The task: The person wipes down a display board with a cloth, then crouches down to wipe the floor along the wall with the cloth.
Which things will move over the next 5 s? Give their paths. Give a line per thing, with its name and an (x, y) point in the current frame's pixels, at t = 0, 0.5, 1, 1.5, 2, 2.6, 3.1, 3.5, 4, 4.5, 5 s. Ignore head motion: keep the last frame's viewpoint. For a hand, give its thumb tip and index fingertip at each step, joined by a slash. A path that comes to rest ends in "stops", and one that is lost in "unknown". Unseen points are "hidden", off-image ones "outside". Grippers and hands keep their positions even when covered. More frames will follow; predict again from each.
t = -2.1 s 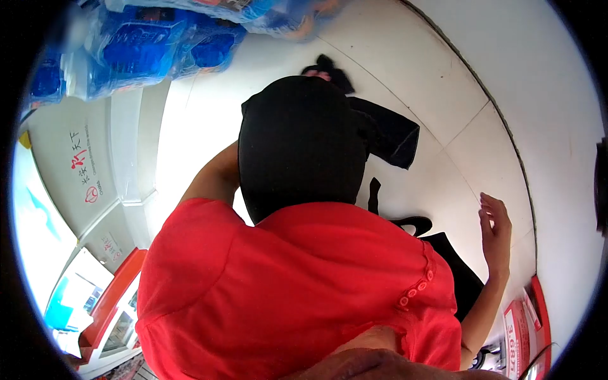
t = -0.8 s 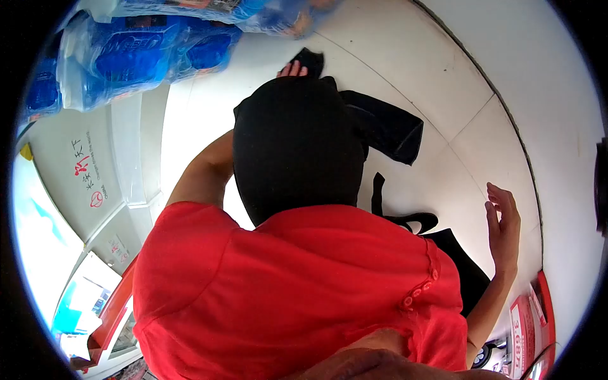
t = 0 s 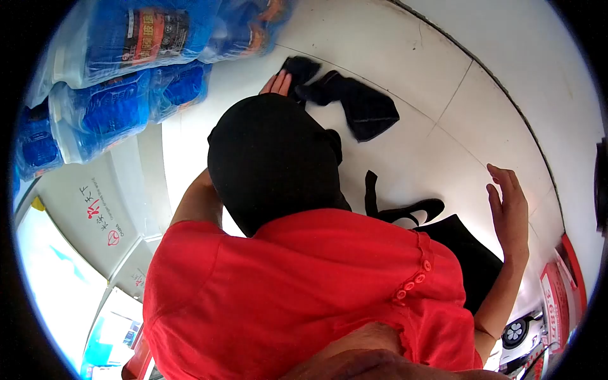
dark navy cleaning cloth: (342, 91) (352, 60) (351, 108) (386, 39) (338, 78) (339, 70) (334, 62) (342, 47) (344, 57) (387, 66) (358, 55)
left hand: (297, 97)/(295, 72) (334, 27)/(342, 12) (327, 120)/(348, 116) (355, 38)/(369, 13) (292, 90)/(306, 67) (302, 58)/(310, 37) (297, 38)/(301, 18) (337, 16)/outside (342, 29)/(337, 4) (400, 41)/(403, 19) (368, 26)/(365, 3)
right hand: (493, 186)/(492, 168) (494, 188)/(494, 169) (490, 190)/(491, 171) (491, 199)/(493, 181) (491, 198)/(493, 179) (494, 197)/(496, 177) (508, 201)/(511, 179) (512, 204)/(517, 182) (523, 245)/(532, 223) (531, 247)/(543, 228) (527, 248)/(538, 229)

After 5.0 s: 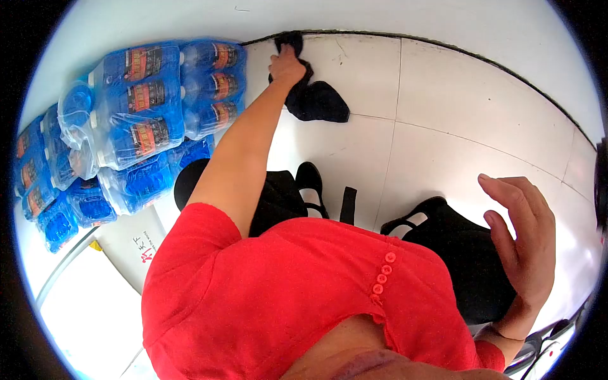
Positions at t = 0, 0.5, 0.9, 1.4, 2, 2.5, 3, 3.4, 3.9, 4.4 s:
dark navy cleaning cloth: (304, 92) (326, 97) (357, 83) (329, 98) (351, 78) (343, 81) (304, 88) (332, 95) (286, 92) (298, 87)
left hand: (298, 65)/(289, 46) (325, 97)/(318, 72) (364, 69)/(374, 50) (336, 88)/(344, 66) (356, 59)/(368, 44) (356, 64)/(361, 48) (294, 70)/(296, 57) (340, 91)/(355, 73) (272, 68)/(265, 53) (289, 71)/(296, 49)
right hand: (491, 217)/(490, 182) (477, 226)/(472, 194) (478, 229)/(472, 195) (483, 229)/(479, 197) (480, 216)/(476, 188) (481, 215)/(476, 188) (471, 201)/(466, 175) (461, 193)/(455, 168) (459, 181)/(456, 159) (463, 174)/(457, 153)

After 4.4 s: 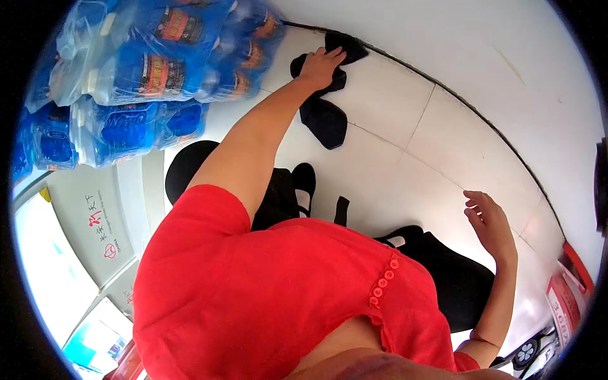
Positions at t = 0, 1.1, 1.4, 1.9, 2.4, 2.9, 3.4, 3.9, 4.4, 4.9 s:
dark navy cleaning cloth: (325, 87) (306, 85) (314, 81) (327, 86) (329, 86) (326, 89) (348, 96) (356, 99) (356, 98) (337, 89)
left hand: (324, 69)/(339, 52) (304, 51)/(302, 32) (311, 58)/(311, 39) (331, 66)/(338, 50) (340, 63)/(340, 45) (335, 63)/(331, 47) (356, 77)/(361, 63) (367, 81)/(379, 69) (367, 78)/(378, 63) (349, 66)/(353, 52)
right hand: (470, 212)/(469, 195) (466, 223)/(465, 204) (466, 215)/(464, 197) (465, 219)/(463, 200) (469, 229)/(468, 210) (471, 224)/(471, 205) (471, 228)/(471, 209) (468, 235)/(468, 214) stops

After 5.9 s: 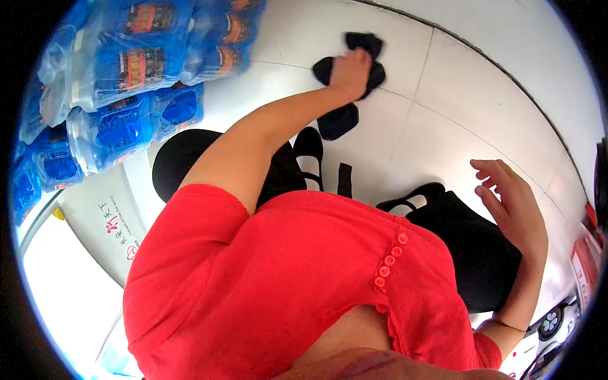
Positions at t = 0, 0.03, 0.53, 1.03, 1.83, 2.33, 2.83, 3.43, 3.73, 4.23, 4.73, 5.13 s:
dark navy cleaning cloth: (350, 84) (357, 86) (310, 49) (355, 59) (321, 49) (334, 49) (343, 53) (330, 47) (348, 55) (337, 50) (350, 53) (392, 61)
left hand: (358, 71)/(362, 60) (366, 77)/(373, 65) (292, 25)/(288, 8) (357, 36)/(372, 23) (316, 20)/(318, 7) (333, 23)/(341, 8) (346, 25)/(355, 11) (335, 20)/(339, 7) (352, 28)/(359, 15) (336, 20)/(337, 12) (357, 28)/(360, 15) (406, 45)/(416, 35)

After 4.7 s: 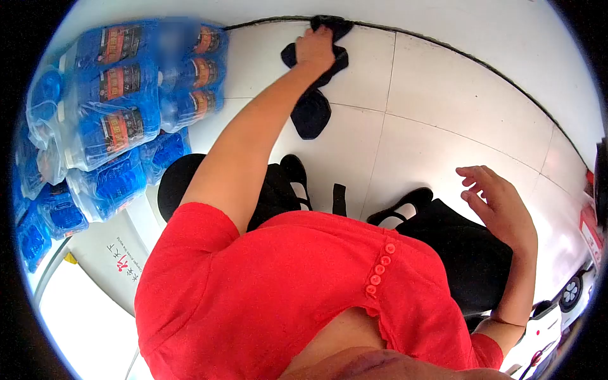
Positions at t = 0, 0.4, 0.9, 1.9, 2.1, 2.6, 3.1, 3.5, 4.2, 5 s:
dark navy cleaning cloth: (319, 73) (362, 74) (350, 68) (330, 71) (351, 73) (318, 68) (376, 71) (288, 68) (356, 84) (344, 85)
left hand: (322, 47)/(323, 32) (374, 55)/(383, 42) (358, 49)/(357, 34) (325, 47)/(333, 33) (363, 51)/(364, 42) (297, 44)/(304, 30) (383, 61)/(390, 47) (262, 50)/(258, 42) (358, 60)/(368, 52) (345, 71)/(352, 58)
right hand: (468, 193)/(465, 174) (469, 191)/(467, 173) (473, 187)/(468, 170) (477, 187)/(472, 170) (478, 187)/(472, 170) (478, 186)/(472, 169) (475, 184)/(469, 167) (473, 183)/(468, 168) (470, 179)/(465, 164) (468, 182)/(462, 166)

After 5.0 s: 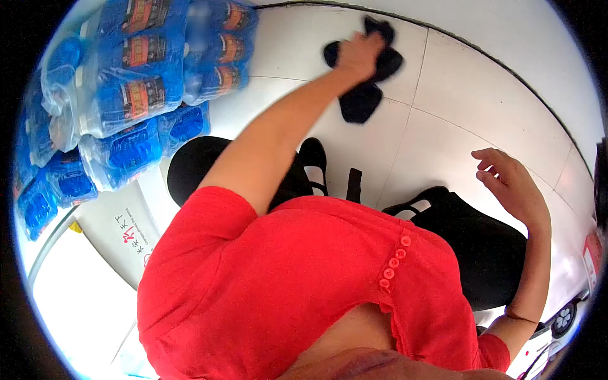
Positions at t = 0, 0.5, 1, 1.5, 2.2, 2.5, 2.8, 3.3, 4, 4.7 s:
dark navy cleaning cloth: (367, 71) (313, 74) (372, 106) (401, 132) (414, 98) (374, 94) (331, 62) (306, 72) (331, 23) (368, 75)
left hand: (368, 58)/(376, 46) (285, 61)/(280, 55) (360, 95)/(353, 81) (400, 128)/(417, 112) (409, 89)/(425, 77) (365, 83)/(382, 74) (328, 49)/(322, 45) (271, 28)/(309, 31) (239, 18)/(257, 14) (264, 55)/(268, 40)
right hand: (484, 173)/(479, 158) (481, 178)/(477, 162) (484, 183)/(481, 166) (491, 186)/(486, 167) (495, 183)/(493, 167) (497, 178)/(495, 160) (493, 177)/(490, 156) (442, 159)/(441, 103) (447, 18)/(434, 26) (497, 106)/(485, 92)

